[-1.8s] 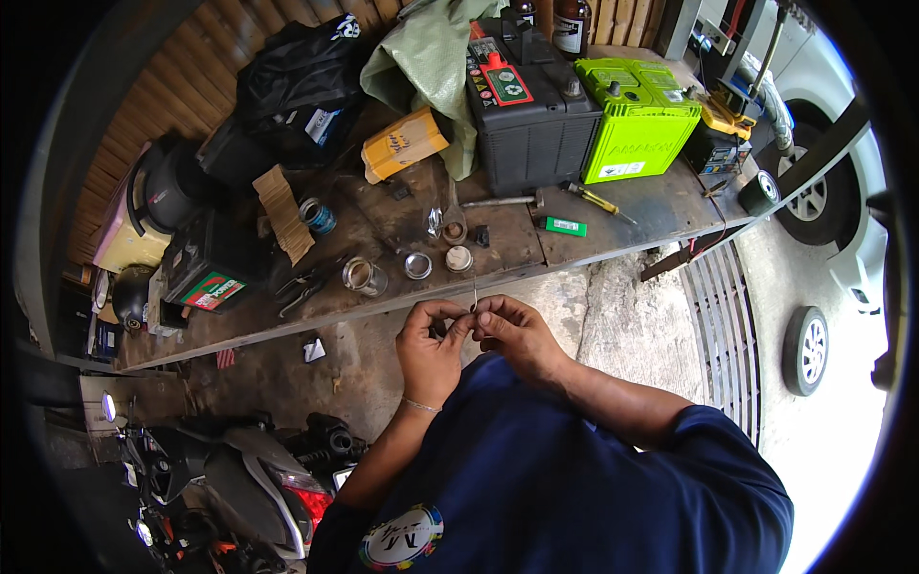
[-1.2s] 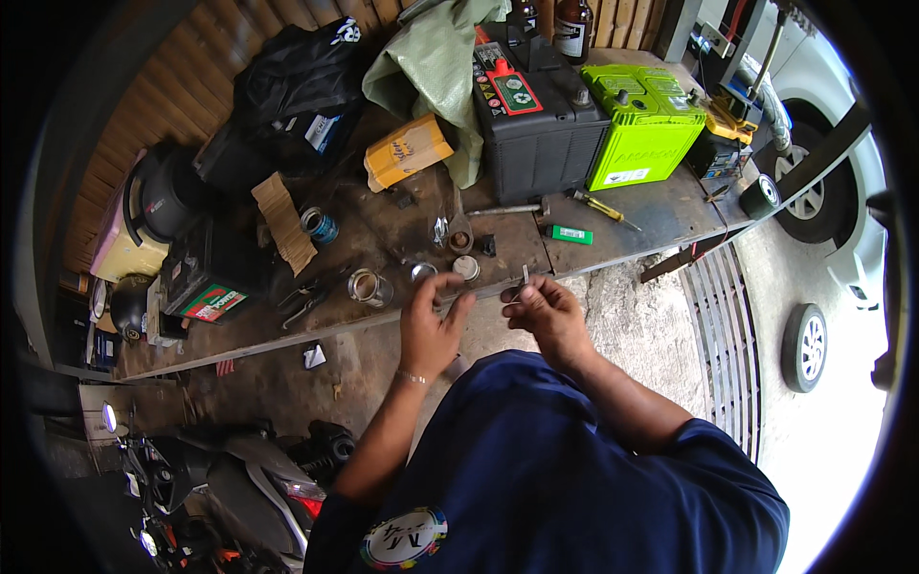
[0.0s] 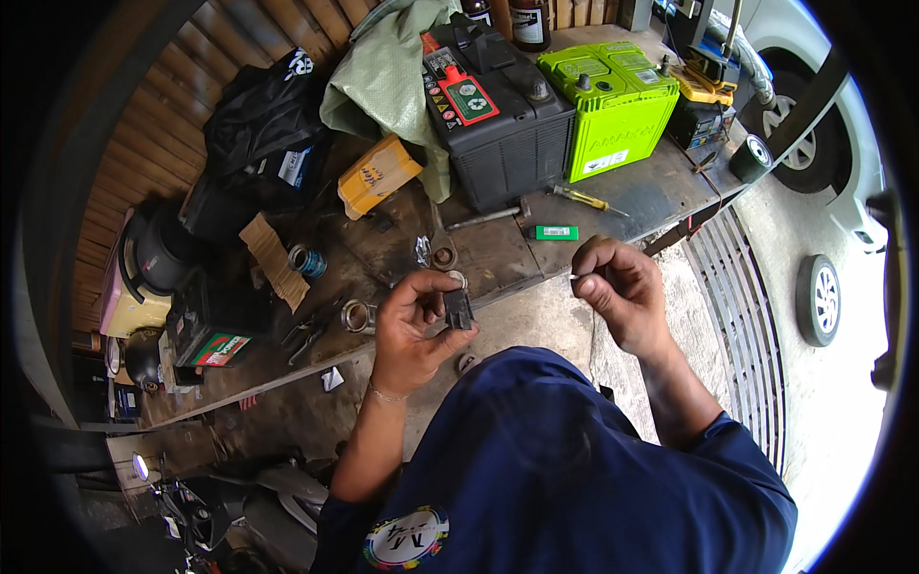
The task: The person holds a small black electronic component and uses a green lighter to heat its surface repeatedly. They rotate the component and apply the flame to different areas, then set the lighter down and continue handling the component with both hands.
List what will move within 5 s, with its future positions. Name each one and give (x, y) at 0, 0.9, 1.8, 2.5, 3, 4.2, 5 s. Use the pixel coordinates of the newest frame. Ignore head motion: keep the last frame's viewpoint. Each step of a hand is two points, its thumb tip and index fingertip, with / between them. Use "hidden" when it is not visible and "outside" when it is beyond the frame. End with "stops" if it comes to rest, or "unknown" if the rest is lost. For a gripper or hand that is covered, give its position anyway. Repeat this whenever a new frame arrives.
small black electronic component: (457, 309) (468, 314) (465, 323) (469, 328) (472, 331) (477, 323) (475, 321)
thin curved metal strip: (573, 277) (499, 313) (493, 324) (498, 329) (500, 330) (502, 322) (498, 341)
left hand: (476, 330)/(453, 284) (480, 333)/(451, 296) (475, 343)/(448, 309) (478, 348)/(458, 314) (480, 352)/(463, 313) (487, 344)/(467, 305) (476, 341)/(472, 307)
right hand: (576, 285)/(575, 278) (529, 317)/(534, 314) (525, 329)/(524, 324) (531, 332)/(524, 328) (531, 332)/(525, 329) (525, 333)/(520, 320) (517, 339)/(508, 332)

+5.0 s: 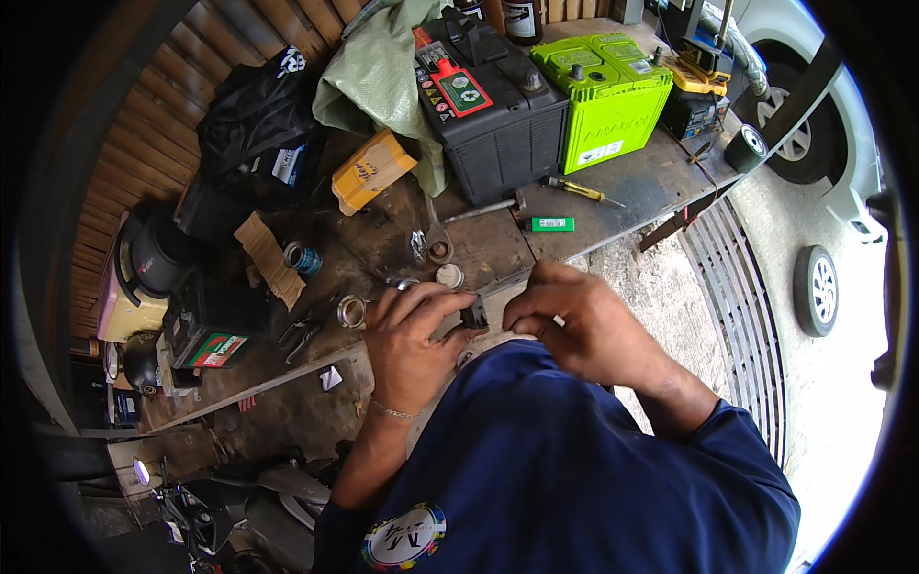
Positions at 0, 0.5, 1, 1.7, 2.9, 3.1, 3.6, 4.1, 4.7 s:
small black electronic component: (472, 313) (422, 319) (439, 334) (451, 321) (449, 313) (454, 314) (456, 315) (460, 318) (464, 318)
thin curved metal strip: (495, 331) (583, 242) (472, 330) (478, 315) (478, 321) stops
left hand: (473, 333)/(469, 299) (439, 343)/(416, 297) (459, 365)/(436, 307) (466, 341)/(443, 304) (460, 328)/(440, 298) (463, 330)/(443, 301) (462, 330)/(450, 301) (464, 331)/(456, 304) (468, 331)/(457, 303)
right hand: (515, 330)/(506, 322) (589, 248)/(581, 247) (501, 327)/(498, 324) (503, 316)/(500, 312) (501, 326)/(495, 315) (504, 330)/(495, 319) stops

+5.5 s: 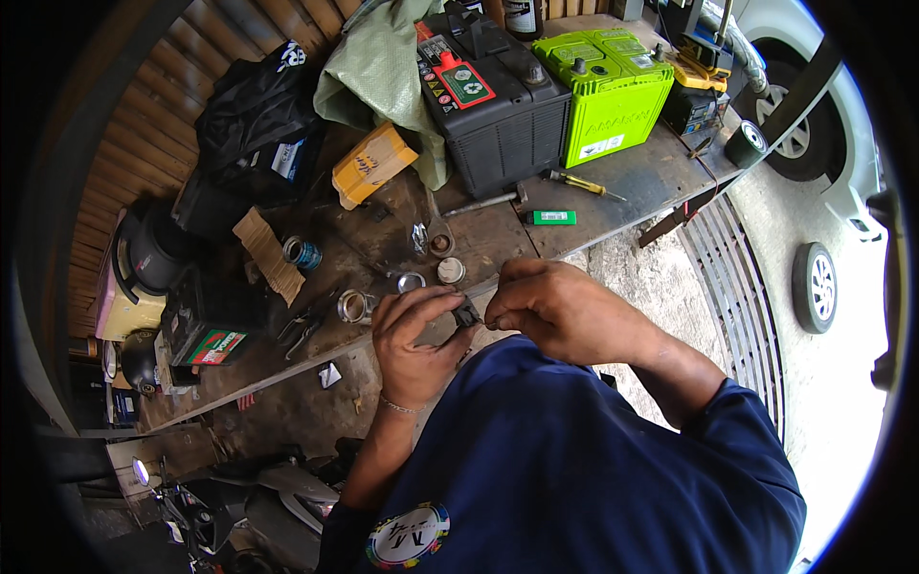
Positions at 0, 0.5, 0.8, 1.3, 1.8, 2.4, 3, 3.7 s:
small black electronic component: (465, 313) (462, 309) (463, 308) (464, 310) (460, 312) (438, 315) (469, 291) (506, 251)
thin curved metal strip: (480, 320) (481, 320) (479, 315) (478, 317) (476, 324) (557, 225) (583, 208) (543, 268)
left hand: (466, 326)/(456, 297) (463, 322)/(453, 296) (462, 319)/(455, 291) (459, 321)/(452, 295) (457, 325)/(450, 298) (459, 336)/(424, 292) (481, 308)/(466, 275) (515, 300)/(503, 276)
right hand: (505, 325)/(495, 319) (504, 323)/(496, 312) (500, 318)/(494, 309) (497, 319)/(491, 308) (494, 324)/(488, 315) (564, 232)/(563, 228) (583, 213)/(582, 209) (539, 282)/(534, 283)

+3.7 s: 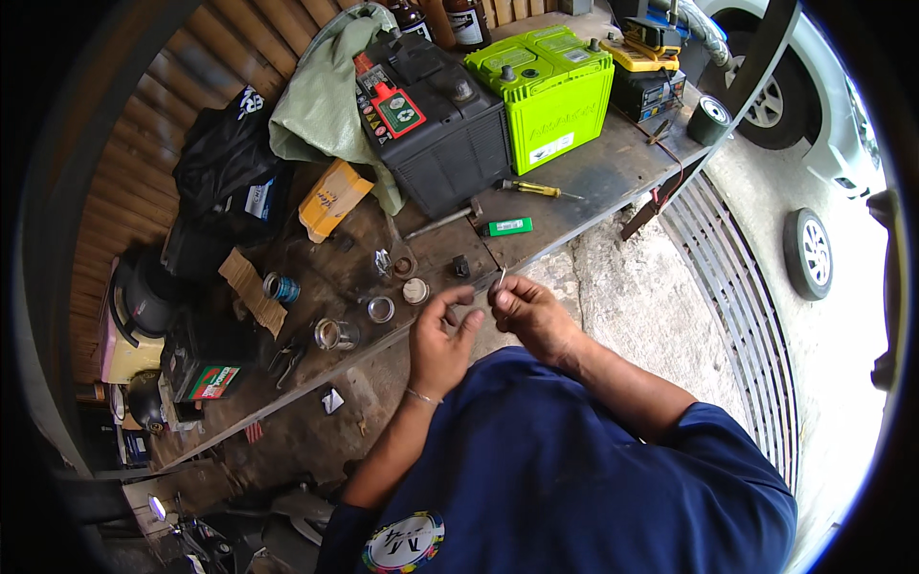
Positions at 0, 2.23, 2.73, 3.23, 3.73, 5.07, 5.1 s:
thin curved metal strip: (501, 278) (460, 315) (465, 316) stops
green lighter: (508, 227) (481, 312) (482, 319) (480, 325) (484, 317) stops
left hand: (478, 312)/(464, 290) (447, 335)/(437, 334) stops
right hand: (498, 292)/(494, 294) (486, 276)/(482, 330) (485, 282)/(482, 337) stops

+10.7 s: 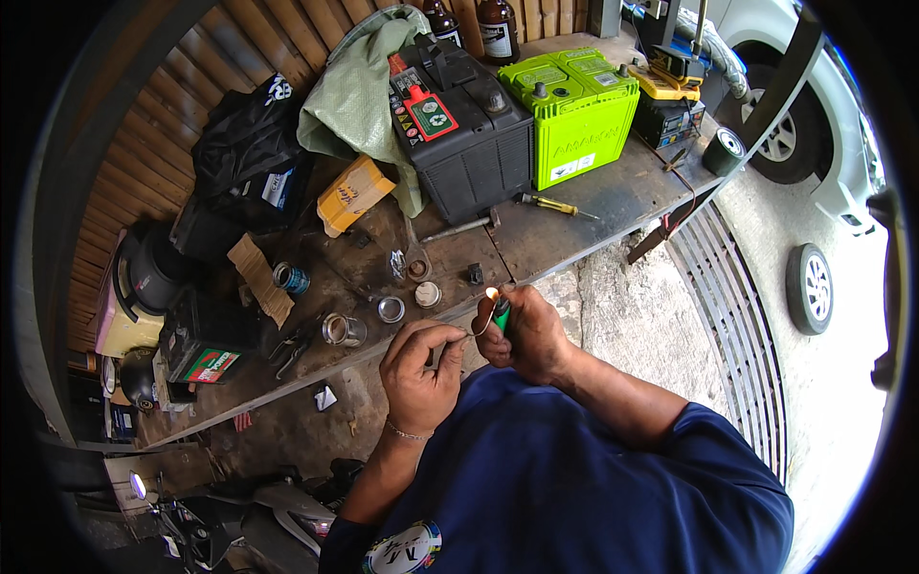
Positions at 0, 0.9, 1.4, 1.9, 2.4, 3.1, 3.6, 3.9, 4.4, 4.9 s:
thin curved metal strip: (485, 326) (482, 330) (483, 331) (484, 334) (485, 335) (485, 336) (483, 337) (484, 336) (485, 333) (435, 302)
green lighter: (501, 314) (494, 327) (498, 324) (500, 325) (498, 331) (502, 322) (497, 333) (498, 328) (498, 329) (528, 229)
left hand: (463, 336)/(455, 331) (459, 340)/(452, 336) (460, 343)/(453, 339) (464, 346)/(454, 342) (463, 345)/(455, 341) (464, 346)/(455, 341) (462, 347)/(455, 342) (462, 346)/(454, 341) (462, 344)/(454, 339) (436, 318)/(431, 317)
right hand: (501, 286)/(496, 336) (493, 300)/(491, 350) (497, 299)/(493, 347) (500, 300)/(495, 348) (496, 301)/(493, 353) (501, 292)/(496, 341) (493, 306)/(492, 355) (497, 301)/(495, 351) (500, 296)/(496, 346) (535, 237)/(535, 215)

